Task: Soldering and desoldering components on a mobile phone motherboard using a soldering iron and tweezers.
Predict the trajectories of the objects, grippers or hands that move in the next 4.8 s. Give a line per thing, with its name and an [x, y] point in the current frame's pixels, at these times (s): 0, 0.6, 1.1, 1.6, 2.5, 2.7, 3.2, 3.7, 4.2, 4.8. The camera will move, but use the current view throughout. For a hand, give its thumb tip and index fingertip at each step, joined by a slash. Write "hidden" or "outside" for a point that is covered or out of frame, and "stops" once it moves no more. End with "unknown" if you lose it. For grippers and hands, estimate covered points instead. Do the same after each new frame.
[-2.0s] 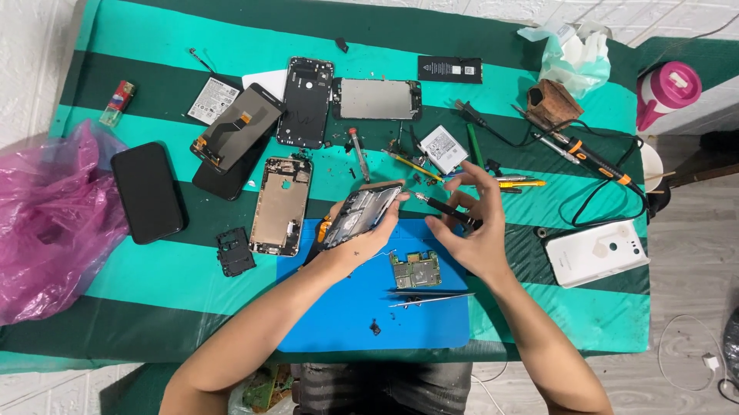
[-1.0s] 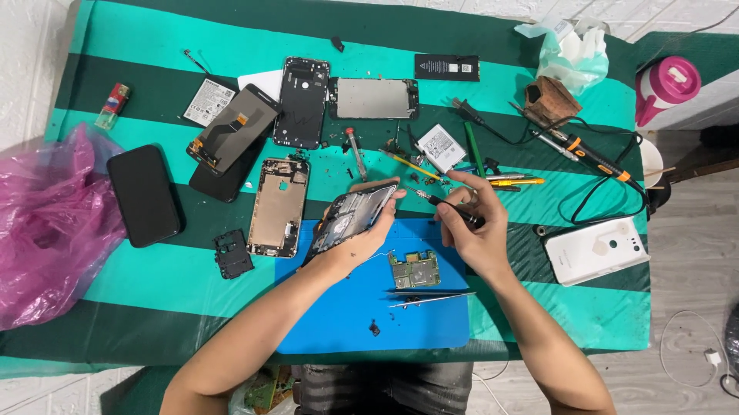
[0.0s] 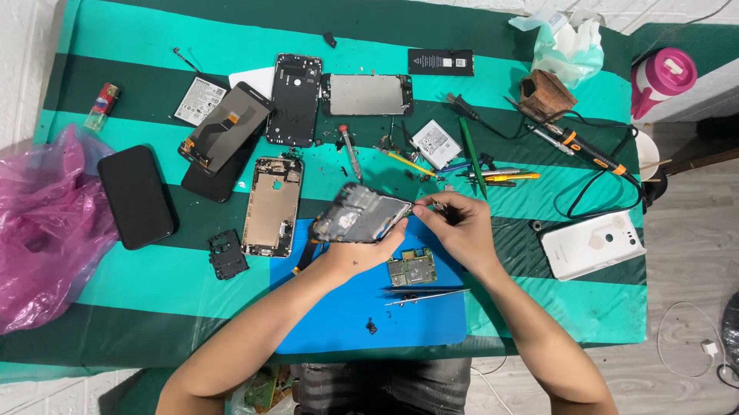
grey phone midframe: [360, 216] [315, 176] [318, 164] [347, 169] [359, 179] [357, 175] [357, 180] [363, 194] [349, 182] [332, 171]
black and silver precision screwdriver: [439, 209] [414, 231] [402, 230] [437, 215] [440, 201] [449, 196] [440, 199] [437, 198] [431, 203] [431, 215]
small green circuit board: hidden hidden [369, 174] [401, 196] [404, 214] [411, 212] [409, 219] [405, 229] [401, 232] [407, 229]
left hand: [407, 220]/[393, 216] [377, 178]/[344, 153] [384, 175]/[354, 151] [398, 200]/[393, 218] [395, 197]/[394, 230] [393, 197]/[395, 225] [402, 196]/[391, 232] [406, 203]/[399, 226] [400, 196]/[393, 223] [371, 186]/[348, 160]
right hand: [413, 210]/[416, 205] [409, 231]/[401, 222] [404, 228]/[394, 225] [412, 211]/[416, 192] [416, 207]/[420, 203] [423, 205]/[427, 201] [418, 212]/[420, 204] [413, 219]/[420, 207] [407, 225]/[416, 208] [417, 219]/[411, 214]

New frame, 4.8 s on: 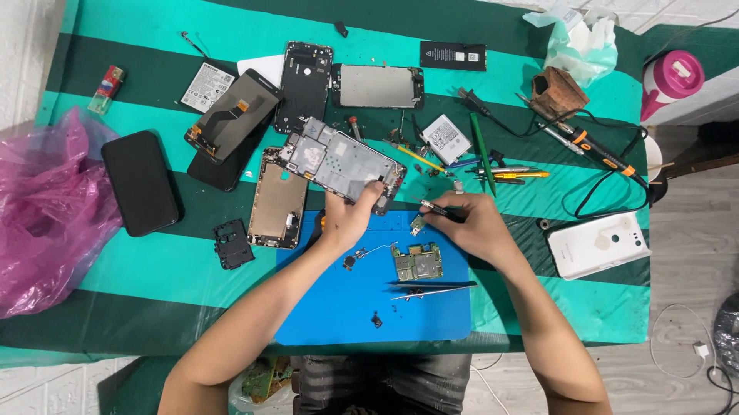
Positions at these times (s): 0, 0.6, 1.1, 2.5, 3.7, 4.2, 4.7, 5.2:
grey phone midframe: [342, 164] [369, 188] [376, 198] [374, 190] [357, 151] [363, 155] [364, 147] [364, 147]
black and silver precision screwdriver: [441, 211] [439, 237] [445, 229] [443, 224] [458, 225] [470, 192] [457, 222] [450, 212]
small black speaker module: [382, 205] [413, 216] [418, 216] [419, 214] hidden [444, 180] [455, 241] [455, 241]
left hand: [381, 180]/[357, 154] [407, 207]/[406, 183] [415, 208]/[413, 193] [417, 201]/[416, 191] [368, 176]/[363, 172] [346, 164]/[331, 131] [409, 217]/[405, 202] [417, 230]/[410, 216]
right hand: [427, 215]/[421, 210] [414, 228]/[417, 206] [416, 226]/[423, 206] [414, 224]/[423, 214] [443, 196]/[444, 196] [456, 185]/[449, 172] [457, 223]/[456, 236] [449, 217]/[433, 199]

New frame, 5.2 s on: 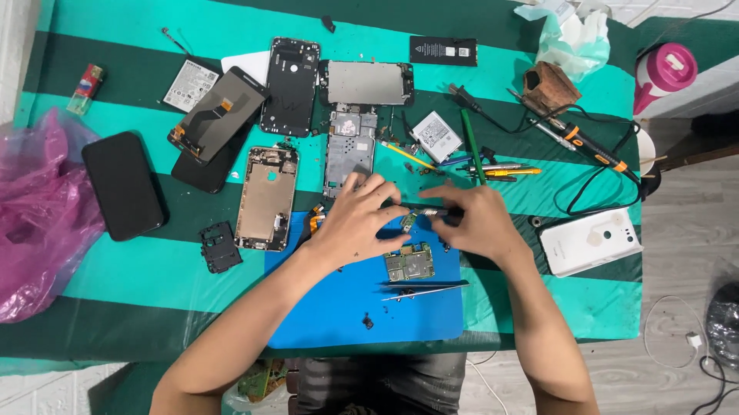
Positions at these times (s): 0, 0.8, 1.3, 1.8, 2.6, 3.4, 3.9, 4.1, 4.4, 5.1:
black and silver precision screwdriver: [439, 212] [437, 217] [439, 213] [433, 214] [408, 227] stops
small green circuit board: [409, 221] [412, 214] [408, 204] [404, 203] [374, 159] [414, 195] [417, 197] [418, 197] [416, 196] [415, 205]
left hand: [407, 230]/[400, 216] [405, 217]/[405, 210] [398, 204]/[406, 198] [392, 203]/[404, 198] [364, 165]/[375, 152] [397, 195]/[414, 184] [400, 197]/[413, 189] [400, 197]/[412, 189] stops
right hand: [440, 216]/[423, 198] [437, 217]/[417, 204] [428, 208]/[417, 198] [421, 208]/[413, 196] [410, 216]/[414, 211] [422, 197]/[422, 194] [423, 197]/[421, 195] [424, 198]/[423, 196] [424, 198]/[422, 196] [432, 200]/[429, 224]

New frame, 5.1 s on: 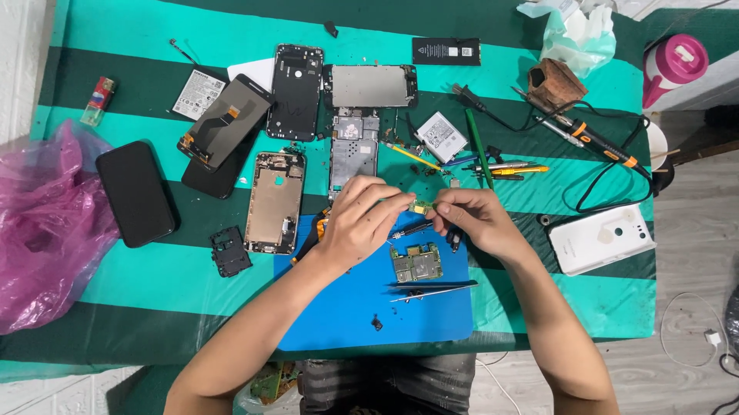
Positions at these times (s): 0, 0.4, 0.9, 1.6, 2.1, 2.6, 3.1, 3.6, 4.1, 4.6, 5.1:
small green circuit board: [420, 207] [423, 206] [422, 209] [421, 210] [421, 207] [421, 203] [416, 199] [407, 190] [376, 162] [368, 150] [384, 165]
brown brick piece: [557, 85] [557, 85] [557, 85] [557, 85] [557, 85] [557, 85] [557, 85] [557, 85] [555, 84] [595, 35] [389, 184]
left hand: [405, 200]/[414, 197] [406, 200]/[416, 196] [406, 201]/[418, 194] [406, 201]/[415, 198] [404, 201]/[411, 204] [410, 204]/[414, 199] [410, 200]/[411, 194] [397, 192]/[397, 187] [370, 167]/[362, 165] [356, 158]/[351, 153] [368, 170]/[365, 168]
right hand: [437, 202]/[435, 227] [439, 200]/[436, 221] [438, 207]/[434, 224] [436, 210]/[431, 225] [438, 205]/[435, 220] [438, 213]/[434, 211] [435, 211]/[428, 207] [440, 190]/[442, 176] [551, 100]/[573, 74] [587, 69]/[607, 33] [392, 206]/[405, 181]

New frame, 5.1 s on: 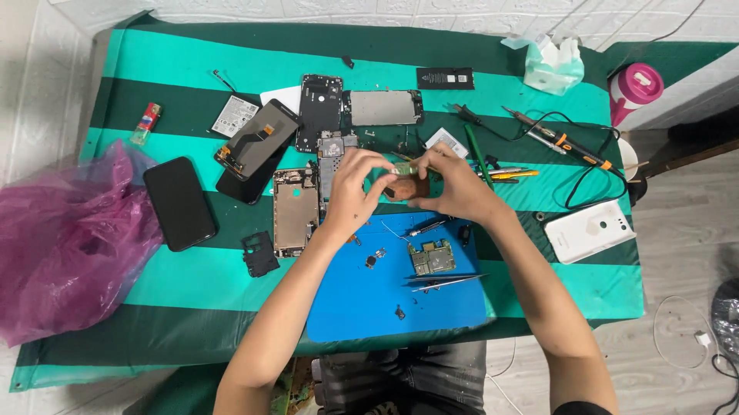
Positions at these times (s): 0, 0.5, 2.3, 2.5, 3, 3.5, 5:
small green circuit board: [403, 169] [412, 185] stops
orange and black soldering iron: [566, 143] [566, 143] [566, 143] [566, 143] [566, 143] [566, 143] [544, 131]
left hand: [394, 172]/[391, 169] [406, 189]/[401, 181] [389, 164]/[379, 158] [390, 162]/[380, 158] [394, 163]/[380, 161] [403, 160]/[390, 155] [408, 202]/[416, 162]
right hand: [413, 202]/[425, 179] [546, 129]/[548, 122] outside outside unknown

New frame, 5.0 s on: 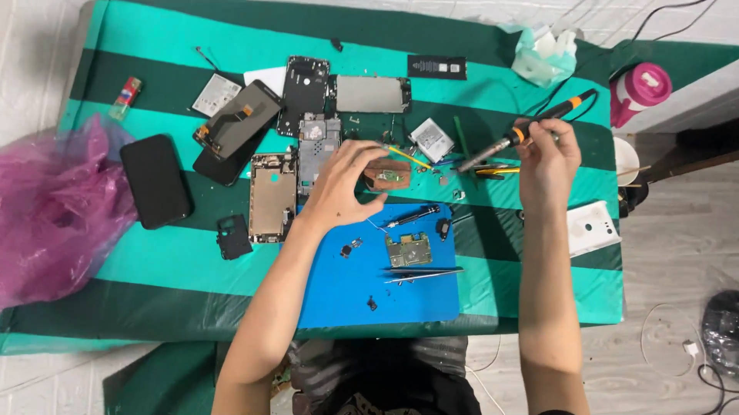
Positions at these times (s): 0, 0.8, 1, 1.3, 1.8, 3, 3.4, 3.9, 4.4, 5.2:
orange and black soldering iron: [525, 131] [493, 156] [493, 157] [493, 156] [522, 150] [528, 141] [529, 144] [526, 148] [502, 158] [487, 154]
metal tweezers: [423, 276] [423, 276] [423, 276] [423, 276] [423, 276] [358, 194] [358, 218] [358, 200] [370, 183] [377, 194]
left hand: [380, 197]/[388, 156] [386, 191]/[384, 152] [381, 179]/[375, 160] [375, 169]/[373, 168] [379, 171]/[375, 167] [381, 202]/[382, 192] [338, 215]/[347, 209] [348, 194]/[355, 190] [359, 175]/[360, 171] [363, 181]/[363, 175]
right hand: [536, 124]/[542, 121] [508, 132]/[498, 146] [509, 138]/[492, 150] [502, 142]/[500, 154] [537, 134]/[526, 143] [544, 129]/[537, 141] [544, 131]/[536, 143] [542, 132]/[530, 138] [520, 142]/[506, 149] [499, 142]/[486, 150]

